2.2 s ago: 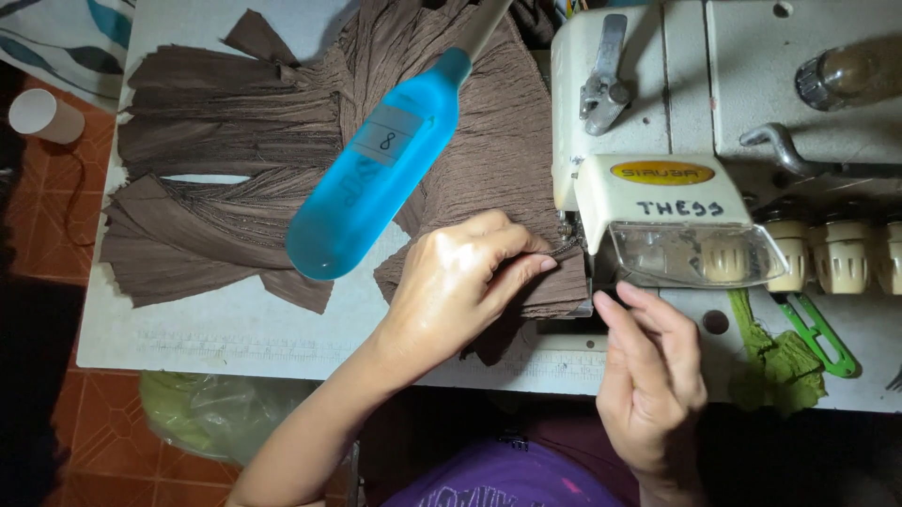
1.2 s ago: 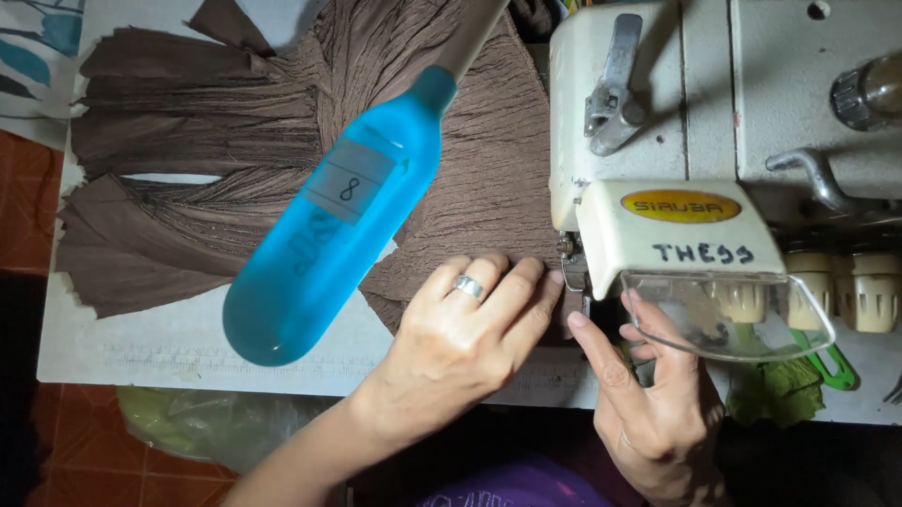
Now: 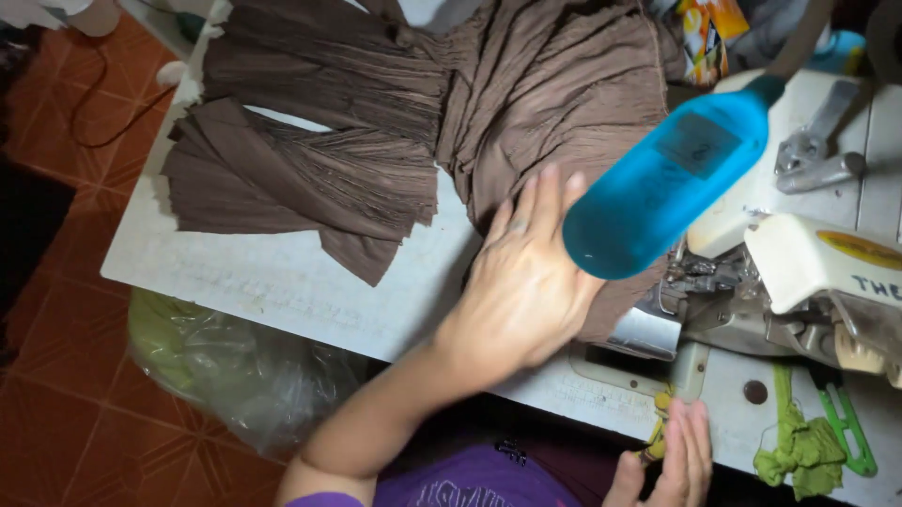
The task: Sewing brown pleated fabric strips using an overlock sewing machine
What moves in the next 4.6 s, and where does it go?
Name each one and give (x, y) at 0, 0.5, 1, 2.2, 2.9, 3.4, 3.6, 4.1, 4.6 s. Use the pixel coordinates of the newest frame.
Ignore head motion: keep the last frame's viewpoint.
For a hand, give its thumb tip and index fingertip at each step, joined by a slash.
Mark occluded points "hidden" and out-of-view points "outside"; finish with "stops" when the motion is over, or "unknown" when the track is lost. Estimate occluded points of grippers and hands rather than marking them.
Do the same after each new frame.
brown pleated fabric panel: (592, 148) (595, 119) stops
brown pleated fabric panel: (415, 429) (415, 429) (415, 429) outside (525, 336) (570, 325) (545, 319) (539, 321) (538, 323)
small brown fabric strip: outside outside outside outside outside outside outside (390, 9) (420, 36)
left hand: (611, 255)/(577, 172) (534, 110)/(564, 105) (394, 390)/(394, 377) outside (644, 370)/(655, 309) (597, 259)/(622, 246) (421, 10)/(436, 6) (390, 14)/(396, 6) (434, 75)/(441, 29)
right hand: (624, 454)/(669, 423) (547, 440)/(655, 439) (561, 477)/(569, 464) outside/(454, 459) (546, 427)/(528, 408) (593, 396)/(606, 347) (606, 387)/(625, 338) (596, 375)/(611, 343) (592, 382)/(606, 341)

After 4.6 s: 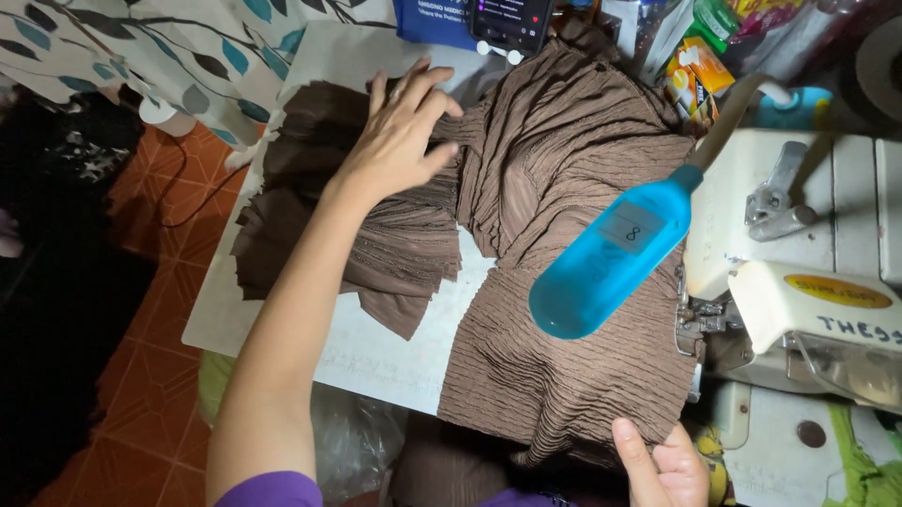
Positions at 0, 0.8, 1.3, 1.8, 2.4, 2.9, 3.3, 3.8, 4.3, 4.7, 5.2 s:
brown pleated fabric panel: (564, 366) (573, 388) (558, 389) (559, 391) (571, 383) (578, 384) (555, 373) (573, 364) (594, 359) (603, 319) (602, 316)
small brown fabric strip: (437, 120) (655, 373) (656, 387) (657, 373) (669, 364) (652, 334) (620, 334) (621, 271) hidden hidden hidden
left hand: (450, 151)/(453, 115) (669, 344)/(651, 330) (665, 357)/(628, 354) (663, 332)/(638, 326) (697, 384)/(672, 352) (671, 352)/(654, 350) (696, 404)/(704, 369) (647, 363)/(665, 342) (649, 256)/(661, 217) (648, 167)/(642, 156) (395, 252)/(401, 246)
right hand: (620, 424)/(631, 382) (637, 438)/(626, 397) (613, 460)/(608, 423) (622, 457)/(618, 419) (627, 449)/(623, 412) (626, 451)/(621, 414) (619, 463)/(624, 440) (631, 460)/(672, 416) (631, 447)/(659, 408) (644, 415)/(665, 375) (637, 419)/(654, 402)

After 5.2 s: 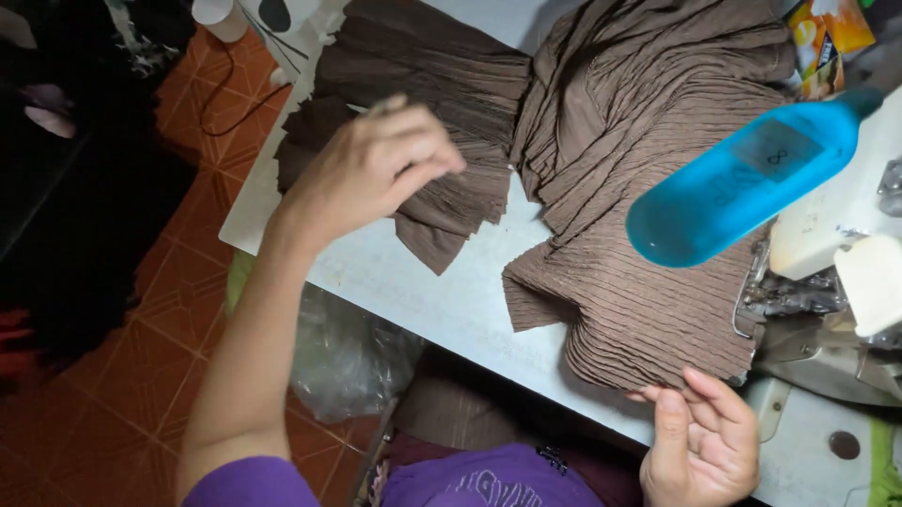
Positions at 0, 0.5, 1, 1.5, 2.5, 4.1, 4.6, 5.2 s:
brown pleated fabric panel: (655, 282) (650, 281) (650, 258) (650, 226) (686, 233) (660, 250) (710, 148) (681, 176)
small brown fabric strip: (430, 232) (433, 231) (721, 423) (751, 346) (749, 331) hidden hidden hidden
left hand: (456, 171)/(463, 166) (430, 208)/(429, 200) (753, 396)/(717, 376) (738, 306)/(705, 301) (722, 325)/(739, 331) (655, 259)/(687, 182) (743, 109)/(803, 83) (469, 188)/(477, 183)
right hand: (673, 388)/(695, 376) (656, 405)/(662, 371) (642, 403)/(660, 361) (634, 398)/(636, 370) (794, 387)/(749, 363) (712, 433)/(706, 409) (640, 436)/(620, 431) (566, 464)/(533, 447)

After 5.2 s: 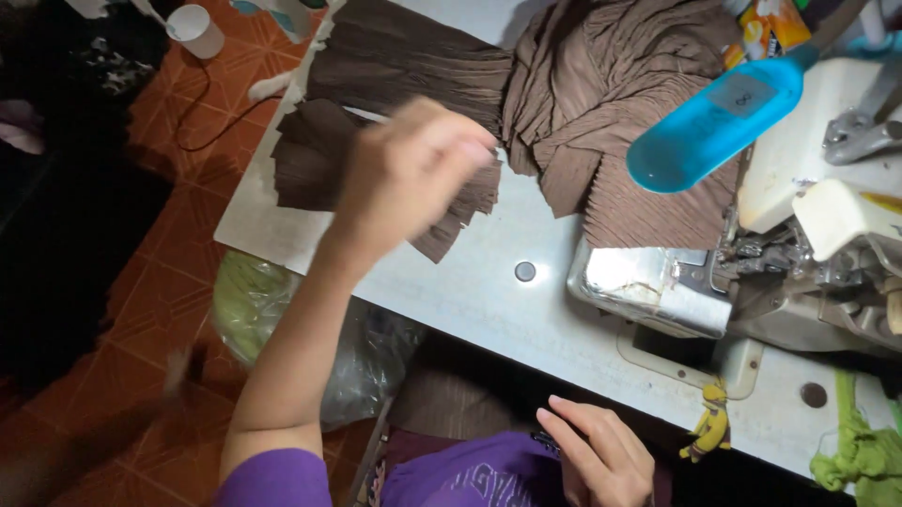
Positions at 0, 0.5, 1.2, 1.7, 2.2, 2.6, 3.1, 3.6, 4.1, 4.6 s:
brown pleated fabric panel: (451, 394) (451, 394) (451, 394) (448, 460) (579, 369) (571, 474) (614, 340) (638, 317) (617, 306) (610, 301)
left hand: (474, 168)/(481, 163) (442, 348)/(435, 353) (409, 320)/(396, 324) (448, 411)/(467, 410) (674, 269)/(663, 264) outside/(560, 472) (690, 353)/(731, 315) (691, 250)/(765, 190) (616, 188)/(650, 165) (483, 11)/outside
right hand: (574, 424)/(542, 410) (522, 428)/(515, 393) (496, 412)/(491, 373) (490, 447)/(498, 447) (586, 443)/(583, 437) (750, 310)/(706, 286) (738, 378)/(761, 359) (632, 381)/(636, 351) (650, 370)/(661, 332) (640, 362)/(652, 343)

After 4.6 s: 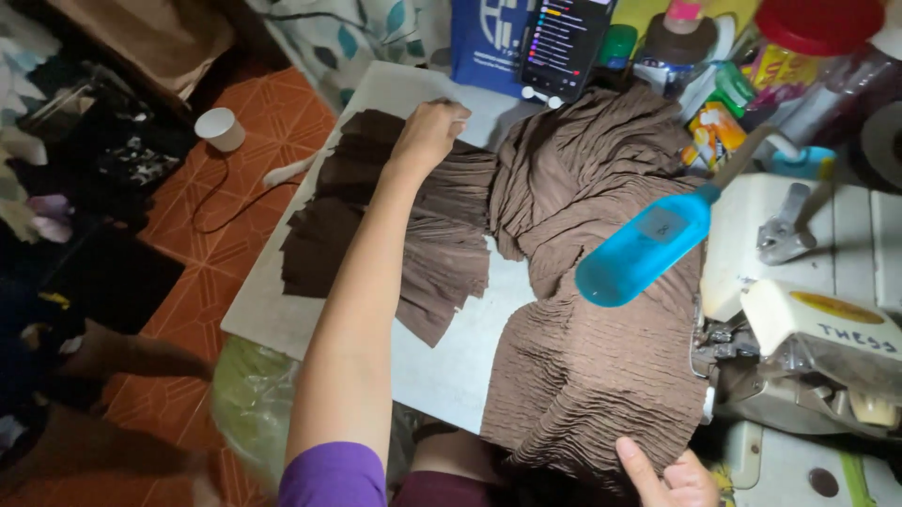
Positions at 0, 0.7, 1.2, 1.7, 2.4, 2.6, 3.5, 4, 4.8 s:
brown pleated fabric panel: (592, 380) (595, 386) (612, 407) (626, 391) (638, 383) (667, 376) (669, 369) (651, 363) (646, 348)
small brown fabric strip: (448, 120) (460, 128) (689, 405) (689, 394) (680, 365) (686, 363) (655, 348) (650, 347) hidden
left hand: (459, 126)/(467, 114) (460, 106)/(458, 111) (692, 391)/(674, 384) (683, 365)/(645, 372) (687, 350)/(650, 350) (703, 381)/(664, 354) (696, 410)/(706, 387) (694, 413)/(713, 384) (668, 285)/(671, 246)
right hand: (624, 445)/(636, 424) (618, 450)/(621, 429) (622, 448)/(619, 416) (625, 462)/(620, 427) (643, 450)/(641, 419) (644, 455)/(639, 426) (643, 466)/(642, 440) (642, 490)/(674, 449) (641, 466)/(663, 438)

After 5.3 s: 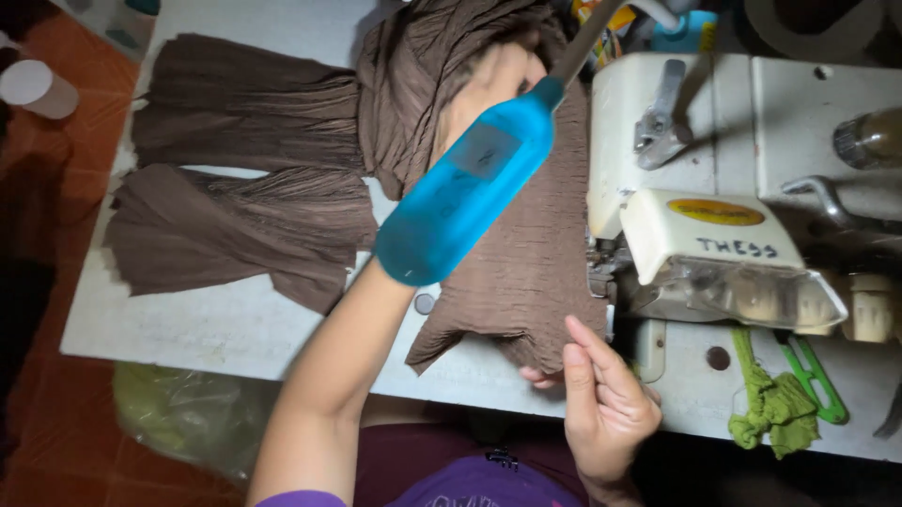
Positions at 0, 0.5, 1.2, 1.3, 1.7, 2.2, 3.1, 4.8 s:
brown pleated fabric panel: (514, 261) (499, 293) (558, 262) (558, 262) (558, 262) (558, 262) (556, 230) (534, 190)
small brown fabric strip: (289, 268) (291, 276) (525, 373) (595, 342) (588, 313) (586, 314) (571, 318) hidden
left hand: (540, 102)/(534, 92) (275, 258)/(289, 243) (537, 351)/(534, 343) (588, 325)/(548, 322) (580, 291)/(562, 289) (576, 286)/(560, 284) (572, 320)/(591, 288) (533, 101)/(552, 63)
right hand: (572, 347)/(569, 319) (564, 370)/(574, 346) (541, 371)/(538, 361) (538, 371)/(534, 363) (540, 378)/(538, 356) (636, 352)/(611, 331) (637, 349)/(613, 325) (553, 484)/(519, 478)

